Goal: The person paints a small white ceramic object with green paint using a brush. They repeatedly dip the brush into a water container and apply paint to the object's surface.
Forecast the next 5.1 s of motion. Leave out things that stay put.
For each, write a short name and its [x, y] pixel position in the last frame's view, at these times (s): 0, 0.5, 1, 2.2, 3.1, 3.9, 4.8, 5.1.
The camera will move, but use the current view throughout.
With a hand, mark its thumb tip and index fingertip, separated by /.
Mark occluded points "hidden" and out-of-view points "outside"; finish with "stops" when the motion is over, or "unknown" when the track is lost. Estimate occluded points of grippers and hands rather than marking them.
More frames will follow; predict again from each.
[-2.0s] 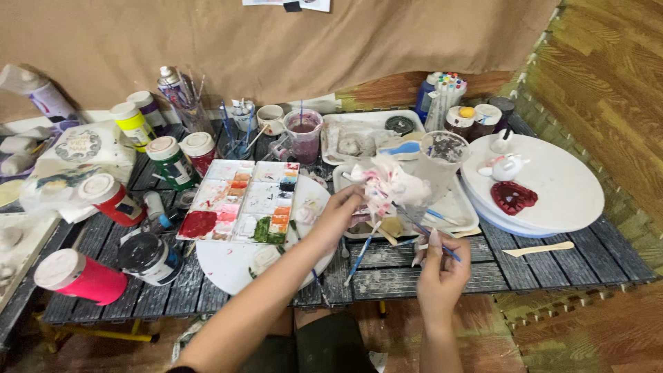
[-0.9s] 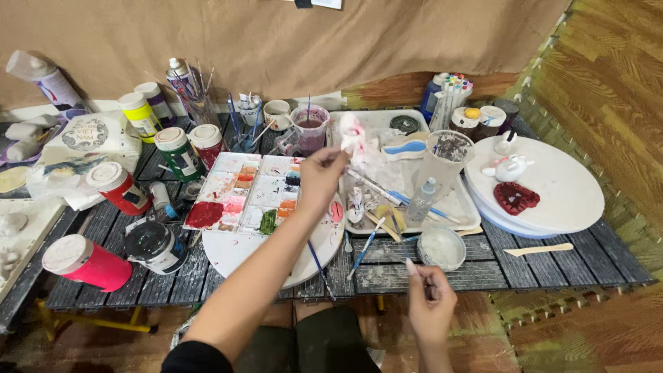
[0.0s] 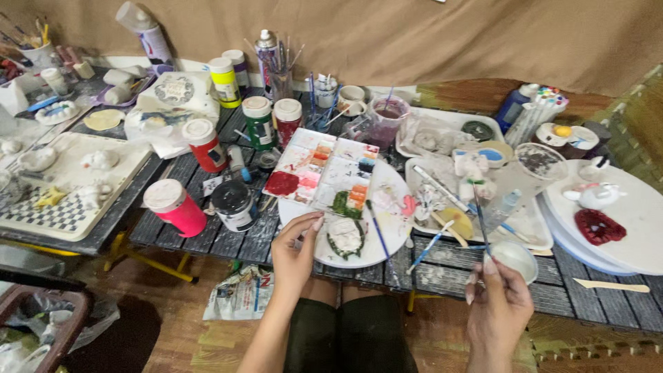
thin blue paintbrush: [483, 228] [450, 201] [354, 147] [345, 153] [343, 147] [435, 182] [383, 264] [384, 266]
left hand: [318, 229]/[320, 222] [305, 233]/[308, 224] [308, 231]/[309, 219] [307, 231]/[310, 219] [307, 231]/[310, 220] [312, 237]/[306, 214] [346, 269]/[321, 223] [346, 270]/[323, 225]
right hand: [492, 267]/[491, 261] [471, 203]/[461, 201] [355, 151]/[356, 143] [347, 156]/[348, 153] [349, 150]/[349, 145] [447, 182]/[444, 188] [390, 270]/[383, 262] [391, 270]/[386, 265]

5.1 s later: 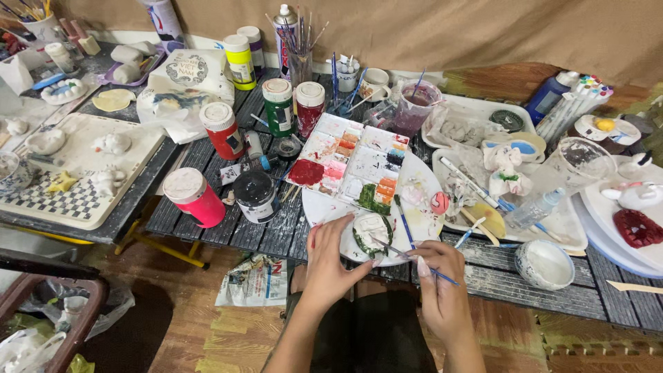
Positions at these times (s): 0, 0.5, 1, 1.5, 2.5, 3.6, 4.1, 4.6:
thin blue paintbrush: [416, 262] [453, 260] [508, 273] [488, 273] [484, 275] [485, 274] [480, 266] [447, 198]
small white ceramic piece with green rim: [372, 233] [370, 232] [366, 237] [368, 234] [355, 225] stops
left hand: [373, 264]/[349, 216] [373, 262]/[348, 217] [363, 265]/[341, 216] [366, 264]/[346, 218] [281, 229]/[265, 214] [307, 244]/[305, 227] [326, 240]/[322, 221] [331, 229]/[332, 209]
right hand: [425, 267]/[419, 261] [452, 257]/[447, 254] [503, 268]/[505, 266] [483, 268]/[486, 267] [486, 273]/[482, 271] [486, 271]/[484, 268] [483, 266]/[480, 263] [459, 205]/[460, 200]

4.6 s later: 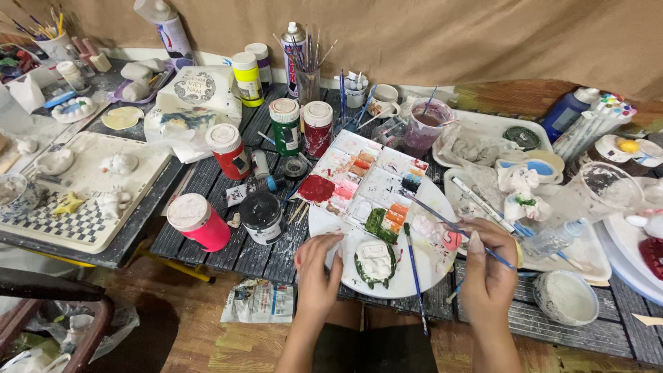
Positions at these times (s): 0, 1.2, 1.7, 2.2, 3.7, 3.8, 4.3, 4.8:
thin blue paintbrush: [461, 231] [480, 199] [496, 214] [506, 253] [521, 308] stops
long blue paintbrush with green tip: [415, 274] [415, 274] [415, 274] [415, 274] [324, 242] [325, 250] [329, 266] [329, 266]
left hand: [338, 257]/[340, 236] [337, 250]/[335, 220] [323, 239]/[323, 215] [361, 320]/[342, 269] [314, 250]/[310, 253] [319, 250]/[308, 251] [316, 268]/[308, 244] [349, 285]/[332, 226]
right hand: [474, 239]/[475, 235] [488, 200]/[483, 196] [508, 215]/[505, 215] [520, 260]/[514, 255] [530, 310]/[522, 305] stops

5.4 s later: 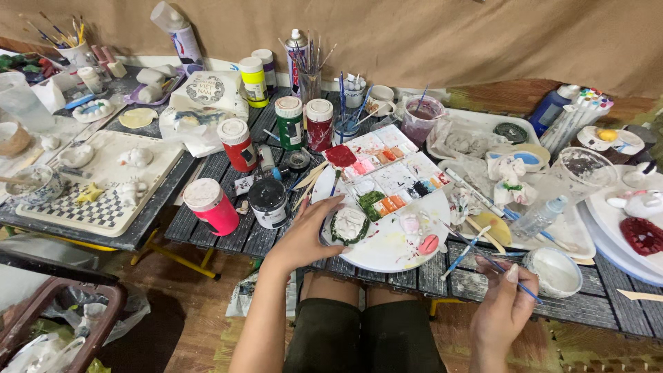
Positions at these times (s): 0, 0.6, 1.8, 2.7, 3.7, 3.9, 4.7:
thin blue paintbrush: [506, 274] [503, 272] [481, 260] [409, 224] [383, 238] [379, 240] [374, 240]
small white ceramic piece with green rim: [349, 225] [351, 228] [354, 236] stops
left hand: [343, 253]/[342, 198] [350, 256]/[347, 201] [364, 265]/[340, 211] [357, 272]/[344, 222] [359, 272]/[323, 210] stops
right hand: [514, 272]/[507, 267] [510, 272]/[505, 267] [487, 263]/[488, 260] [416, 230]/[411, 224] [390, 240]/[389, 235] [386, 242]/[383, 236] [376, 241]/[374, 234]

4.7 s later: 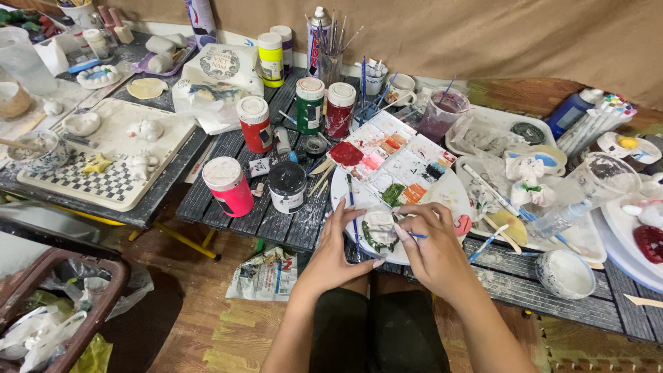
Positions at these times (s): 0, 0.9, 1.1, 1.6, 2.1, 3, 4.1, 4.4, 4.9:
thin blue paintbrush: [399, 233] [460, 203] [438, 209] [432, 210] [425, 192] [422, 254] [430, 255] [431, 255] [484, 235]
right hand: [401, 234]/[399, 227] [465, 200]/[467, 201] [444, 209]/[444, 210] [438, 208]/[435, 210] [428, 194]/[429, 193] [425, 255]/[422, 252] [434, 255]/[432, 248] [440, 256]/[437, 251] [498, 234]/[497, 238]

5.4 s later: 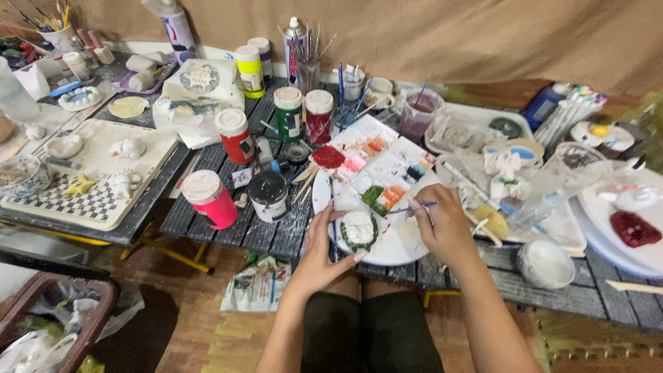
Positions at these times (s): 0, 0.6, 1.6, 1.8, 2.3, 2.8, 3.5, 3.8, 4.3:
thin blue paintbrush: [411, 208] [402, 190] [397, 198] [397, 197] [402, 205] [408, 207] [410, 211] [409, 215] [410, 226]
left hand: [360, 260]/[329, 205] [359, 254]/[329, 204] [333, 239]/[323, 202] stops
right hand: [414, 209]/[417, 212] [404, 187]/[409, 190] [395, 192]/[397, 199] [397, 189]/[400, 199] [403, 196]/[404, 204] [406, 200]/[406, 206] [414, 202]/[413, 209] [415, 205]/[415, 212] [417, 218]/[415, 222]

